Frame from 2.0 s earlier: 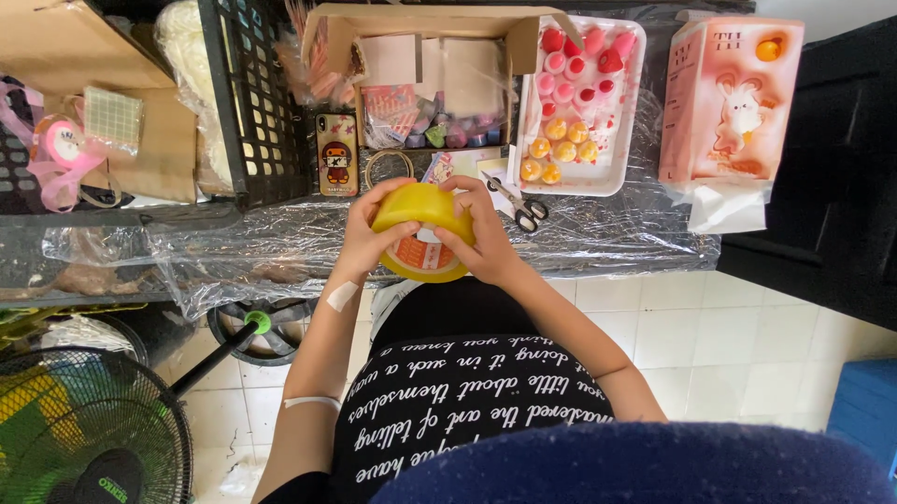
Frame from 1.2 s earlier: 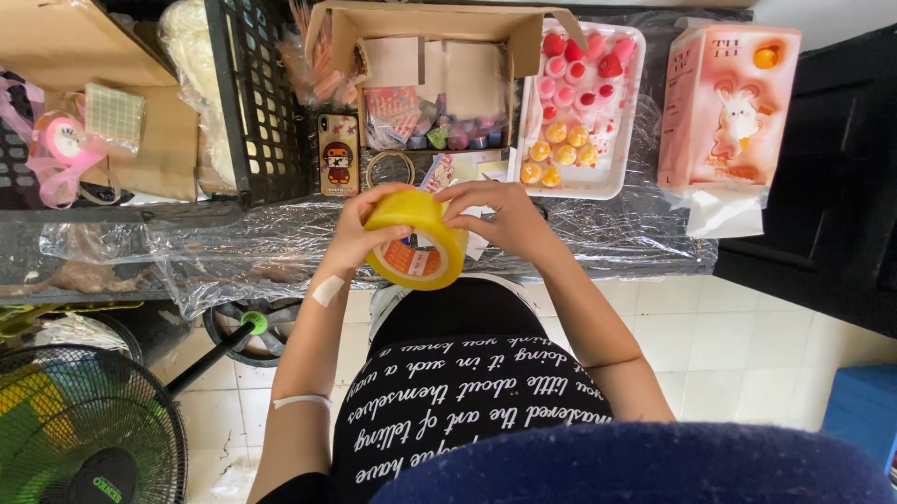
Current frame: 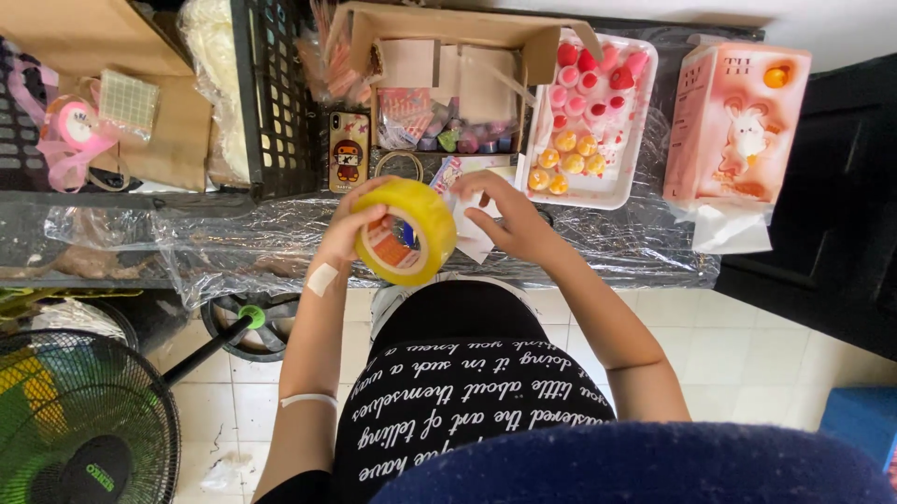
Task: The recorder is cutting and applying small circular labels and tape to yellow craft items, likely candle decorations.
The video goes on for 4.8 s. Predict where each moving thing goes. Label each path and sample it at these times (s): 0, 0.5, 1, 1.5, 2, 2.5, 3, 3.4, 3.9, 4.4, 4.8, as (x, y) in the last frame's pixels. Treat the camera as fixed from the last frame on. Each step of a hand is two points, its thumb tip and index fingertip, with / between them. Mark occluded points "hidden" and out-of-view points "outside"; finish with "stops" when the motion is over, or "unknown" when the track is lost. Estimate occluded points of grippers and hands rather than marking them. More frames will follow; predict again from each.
yellow tape roll: (405, 231) (412, 234) (418, 236) (415, 234) (417, 244) (418, 241) (418, 240) (406, 238) (392, 251) (398, 244) (396, 236)
left hand: (382, 202)/(396, 178) (405, 210)/(411, 182) (403, 210)/(419, 197) (403, 199)/(419, 184) (406, 203)/(424, 199) (407, 202)/(420, 207) (412, 197)/(435, 208) (390, 204)/(409, 214) (377, 226)/(384, 221) (383, 270)/(383, 249) (391, 222)/(390, 215)
right hand: (470, 214)/(463, 194) (448, 208)/(449, 199) (457, 215)/(454, 211) (448, 201)/(446, 195) (451, 213)/(446, 209) (445, 210)/(446, 204) (460, 203)/(458, 202) (450, 207)/(451, 206) (388, 254)/(390, 247) (387, 256)/(390, 248) (505, 185)/(507, 170)

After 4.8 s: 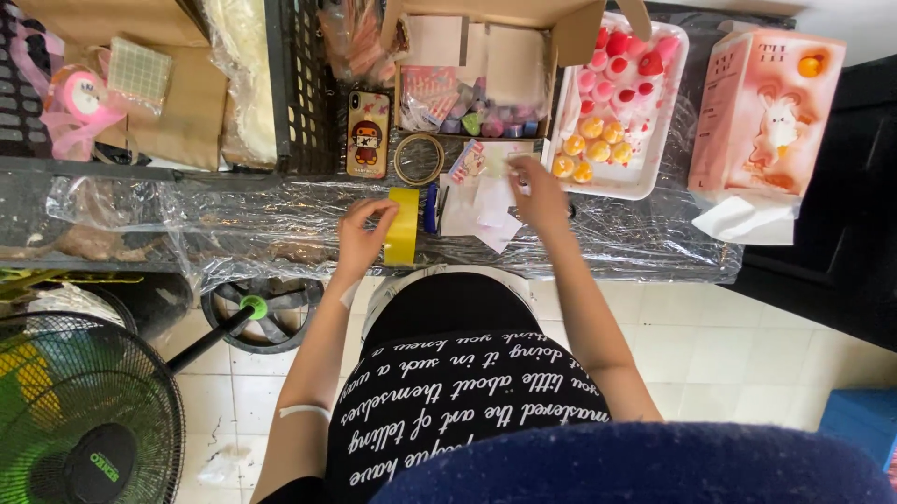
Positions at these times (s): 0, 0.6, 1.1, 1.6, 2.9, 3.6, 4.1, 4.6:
black-handled scissors: (563, 209) (541, 198) (561, 218) (469, 206) (424, 180) (462, 192) stops
left hand: (395, 212)/(395, 206) (391, 191)/(390, 187) (389, 186)/(390, 179) (388, 180)/(393, 178) (393, 187)/(395, 184) (381, 178)/(387, 179) (382, 172)/(388, 172) (383, 170)/(387, 170)
right hand: (510, 176)/(513, 160) (547, 224)/(560, 195) (573, 235)/(574, 208) (478, 230)/(476, 199) (414, 200)/(417, 170) (466, 205)/(462, 177) (477, 208)/(463, 188) (475, 207)/(460, 184)

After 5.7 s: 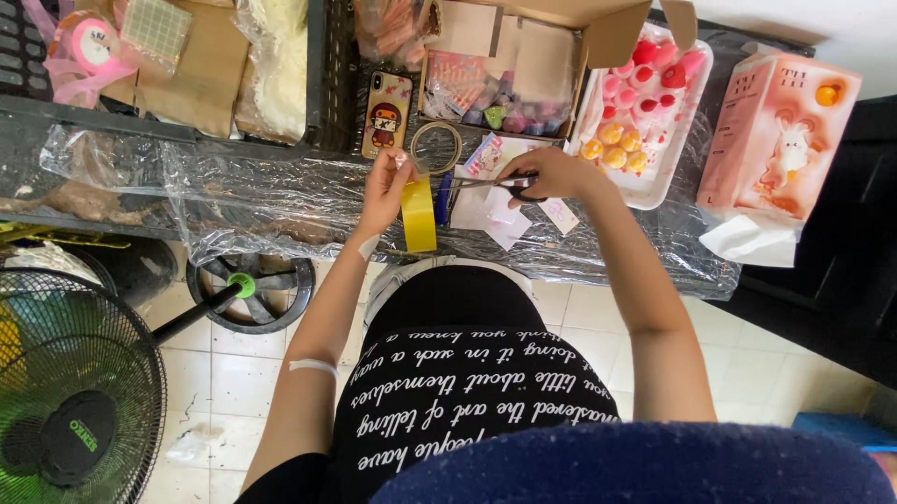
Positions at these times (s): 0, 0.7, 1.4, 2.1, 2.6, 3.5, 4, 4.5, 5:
black-handled scissors: (500, 183) (477, 157) (470, 153) (473, 152) (472, 151) (593, 247) (560, 224) stops
left hand: (408, 165)/(406, 159) (428, 175)/(433, 175) (432, 171)/(432, 172) (428, 176)/(433, 173) (429, 200)/(432, 172) (422, 175)/(424, 168) (421, 174)/(418, 169) stops
right hand: (513, 205)/(500, 179) (495, 171)/(486, 156) (489, 168)/(480, 155) (490, 167)/(482, 152) (493, 167)/(479, 154) (596, 262)/(584, 238) (587, 214)/(586, 216) (433, 173)/(435, 165) (429, 180)/(429, 163)

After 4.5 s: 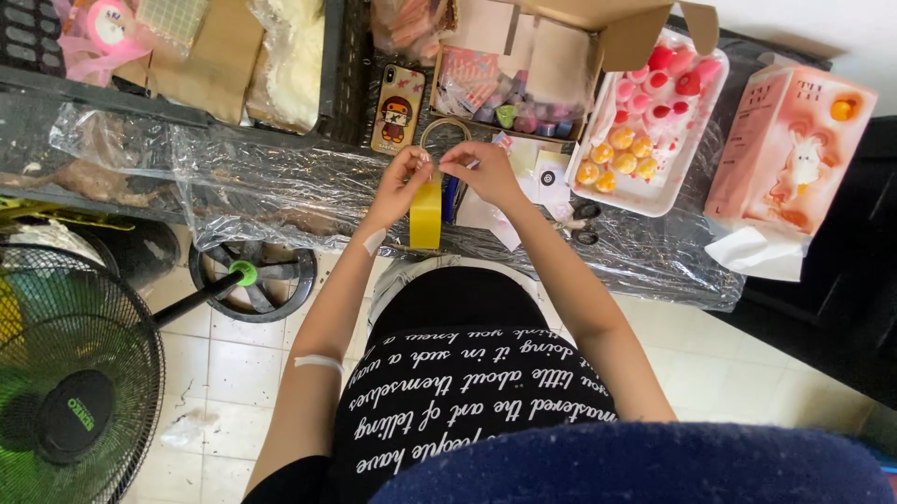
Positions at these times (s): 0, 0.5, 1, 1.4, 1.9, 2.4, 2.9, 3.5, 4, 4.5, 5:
yellow tape roll: (425, 211) (425, 211) (425, 211) (425, 209) (425, 210) (417, 221) (386, 210) stops
piece of clear tape: (433, 164) (432, 160) (434, 172) (442, 167) (476, 149) (563, 161) (552, 181) (534, 185) (533, 184) (530, 186) (521, 191)
left hand: (431, 166)/(428, 163) (428, 164)/(425, 163) (428, 161)/(423, 160) (437, 189)/(425, 157) (437, 194)/(408, 148) (432, 229)/(401, 197) (419, 238)/(410, 204) (521, 188)/(524, 155) (521, 185)/(519, 181) (506, 193)/(518, 186) (508, 197)/(503, 191)
right hand: (443, 169)/(446, 161) (440, 176)/(441, 158) (448, 189)/(458, 182) (452, 164)/(463, 151) (483, 147)/(497, 128) (569, 172)/(593, 160) (541, 187)/(568, 166) (542, 186)/(569, 162) (535, 189)/(561, 160) (537, 191)/(546, 183) (534, 208)/(534, 194)

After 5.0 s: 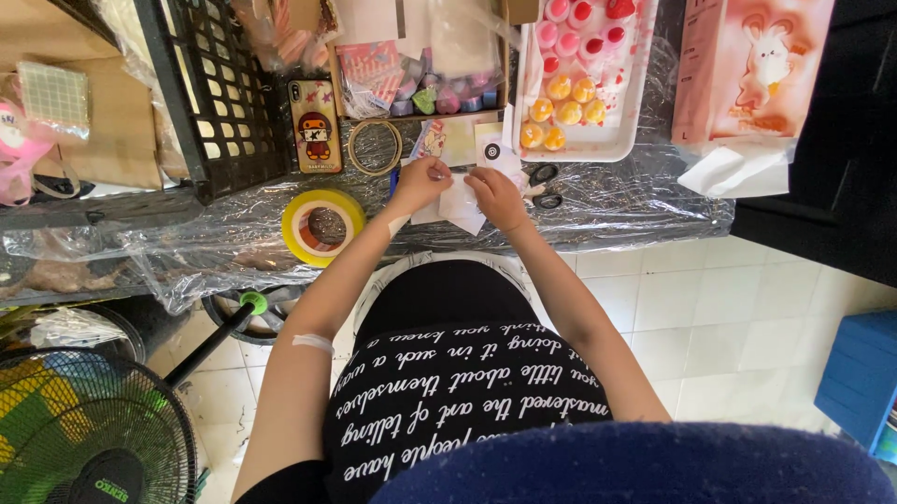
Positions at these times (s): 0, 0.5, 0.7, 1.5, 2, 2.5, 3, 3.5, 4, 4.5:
right hand: (475, 188)/(468, 176) (490, 169)/(506, 156) (472, 187)/(491, 160) (476, 185)/(501, 159) (472, 185)/(486, 172) (465, 182)/(486, 178) (465, 182)/(489, 178) (464, 182)/(497, 171) (475, 183)/(481, 176) (480, 180)/(480, 174)

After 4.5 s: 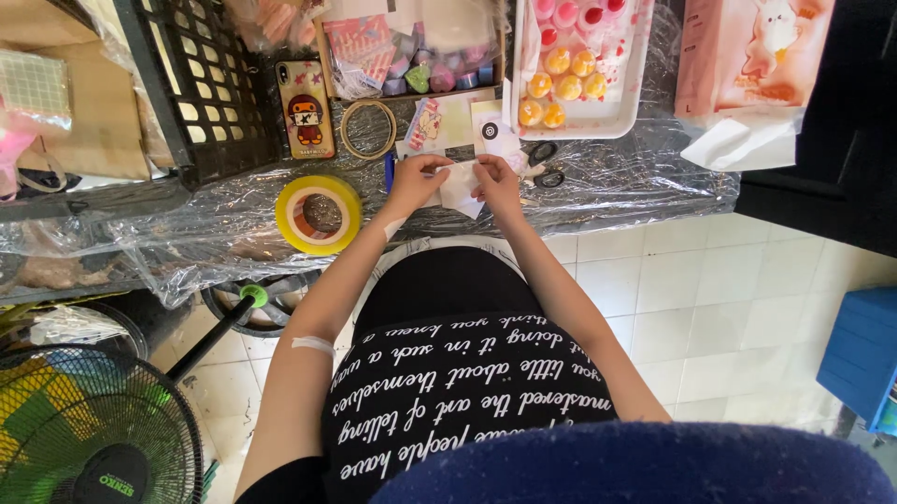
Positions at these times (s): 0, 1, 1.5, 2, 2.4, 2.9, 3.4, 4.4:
small white paper piece: (458, 185) (448, 172) (422, 167) (441, 179) (444, 180) (441, 184) (444, 191) (444, 191)
white sheet with round black label: (491, 132) (491, 132) (491, 132) (493, 134) (489, 137) (502, 151) (456, 163) (418, 155)
left hand: (448, 173)/(449, 162) (437, 163)/(441, 158) (403, 156)/(403, 150) (427, 159)/(427, 154) (434, 165)/(429, 153) (426, 172)/(431, 158) (431, 157)/(434, 141) (423, 165)/(416, 147)
right hand: (476, 166)/(477, 160) (468, 164)/(467, 153) (468, 190)/(476, 170) (496, 159)/(518, 135) (487, 159)/(519, 135) (515, 165)/(528, 153) (485, 165)/(485, 160) (458, 162)/(461, 145)

